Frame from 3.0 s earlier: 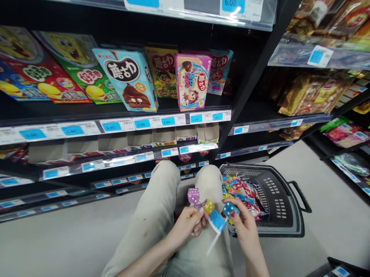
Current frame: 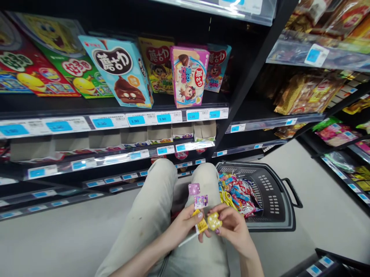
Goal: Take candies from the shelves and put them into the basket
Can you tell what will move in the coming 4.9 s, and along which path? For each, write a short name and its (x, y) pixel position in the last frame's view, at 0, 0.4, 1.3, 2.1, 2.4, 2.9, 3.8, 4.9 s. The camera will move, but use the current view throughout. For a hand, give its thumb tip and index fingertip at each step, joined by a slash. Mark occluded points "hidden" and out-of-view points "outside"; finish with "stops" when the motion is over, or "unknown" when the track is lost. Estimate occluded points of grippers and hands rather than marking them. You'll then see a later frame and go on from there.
yellow dice lollipop: (212, 222) (210, 215) (199, 198) (233, 205) hidden hidden hidden hidden
purple dice lollipop: (195, 191) (191, 190) (181, 183) (191, 185) (190, 185) (200, 191) (204, 194) (217, 207)
left hand: (205, 214)/(207, 216) (205, 212)/(204, 214) (194, 199)/(194, 203) (192, 195)/(190, 209) (192, 195)/(189, 208) (199, 203)/(197, 218) (203, 211)/(203, 220) (211, 230)/(209, 236)
right hand: (217, 229)/(220, 221) (220, 219)/(219, 214) (192, 225)/(190, 235) (235, 203)/(233, 210) (237, 192)/(237, 198) (213, 208)/(210, 207) (208, 207)/(208, 212) (217, 210)/(216, 205)

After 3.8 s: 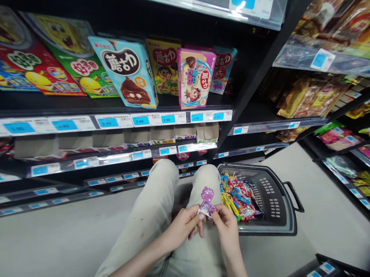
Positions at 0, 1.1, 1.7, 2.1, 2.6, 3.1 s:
purple dice lollipop: (207, 196) (219, 210) (222, 211) (226, 223) (223, 215) (220, 213)
left hand: (206, 214)/(206, 223) (213, 234)/(211, 239) (216, 246)/(210, 256) (213, 256)/(213, 265) (214, 252)/(211, 260) (213, 248)/(206, 259)
right hand: (211, 209)/(211, 215) (219, 213)/(218, 207) (229, 209)/(216, 204) (240, 227)/(221, 218) (234, 217)/(216, 212) (227, 211)/(214, 209)

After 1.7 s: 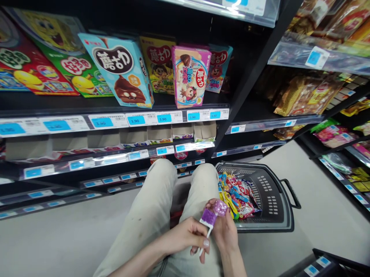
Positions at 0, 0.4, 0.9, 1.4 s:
purple dice lollipop: (219, 209) (224, 222) (220, 214) (217, 211)
left hand: (213, 244)/(208, 254) (211, 254)/(210, 263) (212, 250)/(209, 258) (210, 246)/(204, 257)
right hand: (227, 207)/(214, 203) (237, 225)/(219, 216) (231, 215)/(214, 210) (225, 209)/(212, 208)

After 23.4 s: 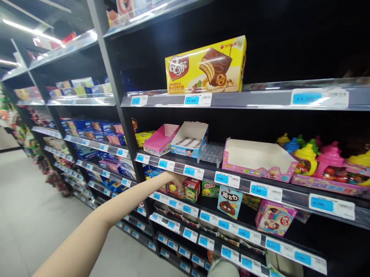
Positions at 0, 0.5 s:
left hand: (183, 193)/(197, 179) (200, 192)/(202, 182)

